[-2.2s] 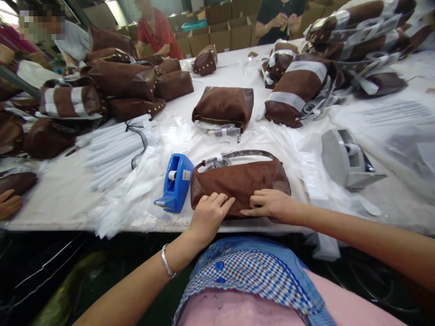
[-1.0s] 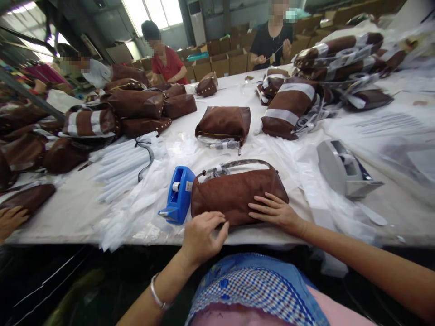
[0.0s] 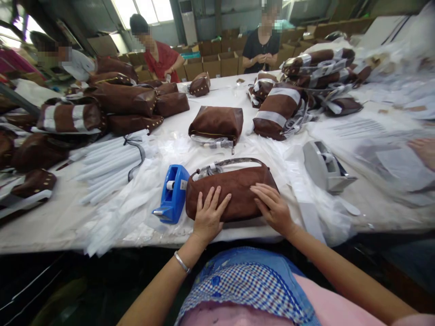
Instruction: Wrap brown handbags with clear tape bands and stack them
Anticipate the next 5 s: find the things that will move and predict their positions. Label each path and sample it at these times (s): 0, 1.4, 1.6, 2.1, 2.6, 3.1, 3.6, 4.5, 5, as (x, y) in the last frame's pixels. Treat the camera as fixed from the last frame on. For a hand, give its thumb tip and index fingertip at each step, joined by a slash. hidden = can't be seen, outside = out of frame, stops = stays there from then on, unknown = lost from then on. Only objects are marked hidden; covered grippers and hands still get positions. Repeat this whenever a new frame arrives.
brown handbag: (231, 193) (229, 197) (231, 196) (229, 194) (227, 190) (228, 189) (228, 192) (219, 188) (221, 185)
white foam roll: hidden hidden hidden hidden hidden hidden hidden (113, 155) (159, 146)
left hand: (222, 215)/(230, 196) (206, 215)/(222, 201) (210, 218)/(223, 211) (207, 216)/(223, 208) (220, 200)/(218, 184) (219, 201)/(218, 186) (226, 207)/(229, 190) (221, 210)/(236, 205) (225, 209)/(234, 199)
right hand: (257, 203)/(250, 193) (262, 209)/(241, 203) (259, 213)/(244, 212) (235, 204)/(227, 184) (228, 201)/(221, 182) (232, 198)/(224, 186) (238, 194)/(229, 182) (147, 152)/(144, 147) (183, 139)/(180, 137)

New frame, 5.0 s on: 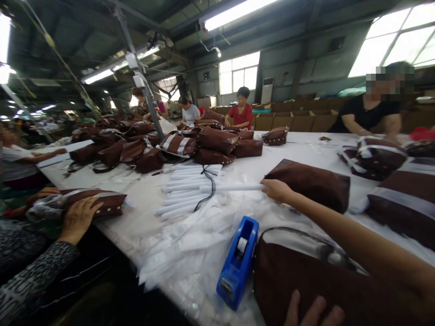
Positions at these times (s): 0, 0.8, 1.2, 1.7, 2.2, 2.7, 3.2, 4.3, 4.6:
brown handbag: (313, 285) outside outside outside outside outside outside (335, 250) (369, 274)
white foam roll: (235, 187) outside outside hidden hidden hidden outside (336, 247) (384, 283)
clear plastic band: hidden hidden hidden hidden hidden hidden hidden (370, 311) outside
left hand: outside outside outside outside outside outside outside (315, 285)/(302, 252) (331, 300)/(343, 275)

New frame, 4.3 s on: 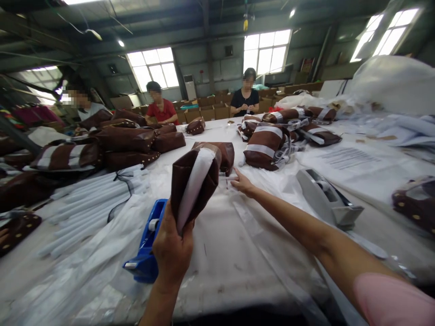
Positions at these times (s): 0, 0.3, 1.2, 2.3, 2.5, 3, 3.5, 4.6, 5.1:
brown handbag: (194, 188) (206, 192) (236, 238) (226, 226) (233, 233) (235, 237) (232, 236) stops
white foam roll: (194, 187) (213, 193) (260, 267) (224, 259) (241, 270) (260, 268) (203, 277) (249, 262) (254, 262)
clear plastic band: (246, 217) (271, 275) (271, 275) (271, 275) (271, 275) (271, 275) hidden (275, 279) (275, 280)
left hand: (189, 218)/(167, 200) (196, 221)/(184, 199) (248, 263)/(259, 253) (216, 242)/(214, 235) (234, 259)/(233, 258) (258, 279)/(259, 246) (246, 264)/(258, 246) (233, 264)/(256, 247) (232, 264)/(256, 248)
right hand: (228, 181)/(233, 166) (244, 201)/(238, 187) (245, 201)/(243, 200) (265, 248)/(257, 231) (281, 247)/(270, 232) (279, 246)/(270, 239) (274, 261)/(257, 252) (237, 201)/(240, 198) (240, 194)/(240, 184)

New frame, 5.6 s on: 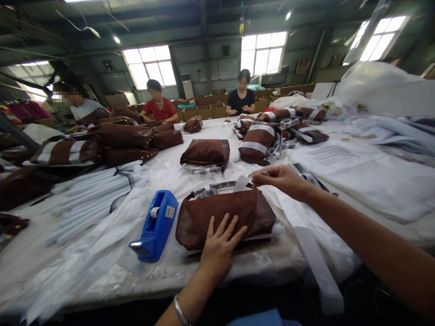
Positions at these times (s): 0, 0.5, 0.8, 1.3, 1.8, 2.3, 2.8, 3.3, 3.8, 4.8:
white foam roll: (246, 239) (243, 241) (206, 249) (207, 249) stops
clear plastic band: (242, 184) (252, 216) (253, 216) (251, 216) (249, 212) (248, 206) (250, 212) (248, 211) (249, 214) (252, 218)
left hand: (233, 244)/(246, 228) (235, 242)/(246, 227) (240, 238)/(256, 225) (239, 241)/(255, 228) (241, 241)/(255, 229) (248, 239)/(254, 228) (248, 241)/(257, 227) (245, 242)/(257, 228) stops
right hand: (256, 179)/(249, 178) (266, 245)/(258, 241) (264, 250)/(258, 245) (287, 233)/(278, 221) (278, 233)/(272, 222) (265, 241)/(253, 227) (240, 210)/(233, 195) (287, 278)/(266, 268) (281, 274)/(262, 263) (294, 305)/(278, 298)

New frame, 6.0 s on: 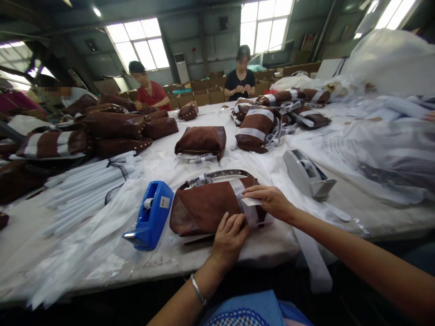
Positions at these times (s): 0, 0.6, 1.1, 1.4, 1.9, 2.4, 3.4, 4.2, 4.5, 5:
piece of clear adhesive tape: hidden hidden hidden hidden hidden (333, 178) (363, 198) (238, 188) stops
left hand: (244, 230)/(251, 223) (242, 229)/(249, 227) (238, 226)/(251, 210) (233, 228)/(246, 204) stops
right hand: (254, 198)/(242, 198) (243, 193)/(239, 194) (238, 189)/(244, 184) (239, 184)/(244, 180) (323, 172)/(323, 180) (342, 175)/(339, 176) (378, 202)/(369, 199) (237, 189)/(241, 186) (237, 188)/(239, 184) (234, 185)/(235, 178)

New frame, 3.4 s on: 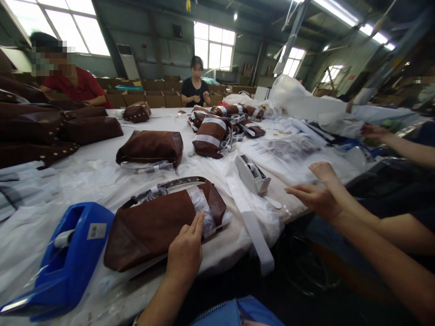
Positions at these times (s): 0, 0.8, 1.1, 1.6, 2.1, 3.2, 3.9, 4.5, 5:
brown handbag: (167, 226) (171, 223) (171, 224) (173, 222) (173, 221) (172, 221) (162, 211) (161, 208) (154, 195)
white foam roll: (153, 264) (156, 262) (155, 262) (157, 260) (155, 262) (171, 254) (179, 228) (177, 222) (170, 196)
clear plastic band: (201, 207) (201, 209) (201, 210) (200, 208) (208, 225) (198, 211) (190, 193) (187, 189) (172, 172)
clear plastic band: (256, 235) (256, 235) (256, 235) (256, 235) (256, 235) (256, 235) (256, 235) (257, 241) (208, 256)
piece of clear adhesive tape: (285, 190) (195, 196) (194, 198) (193, 195) hidden hidden hidden hidden hidden
left hand: (191, 239)/(203, 213) (191, 241)/(201, 213) (191, 242)/(201, 214) (191, 243)/(201, 215) (195, 240)/(203, 218) (148, 262)/(155, 242) (144, 253)/(155, 232) (144, 249)/(152, 229) (136, 237)/(133, 219)
right hand: (292, 192)/(288, 190) (194, 197)/(198, 193) (194, 196)/(196, 192) (191, 193)/(191, 185) (184, 205)/(179, 192) (189, 243)/(184, 244) (243, 223)/(237, 211) (236, 209)/(230, 208) (203, 231)/(203, 209)

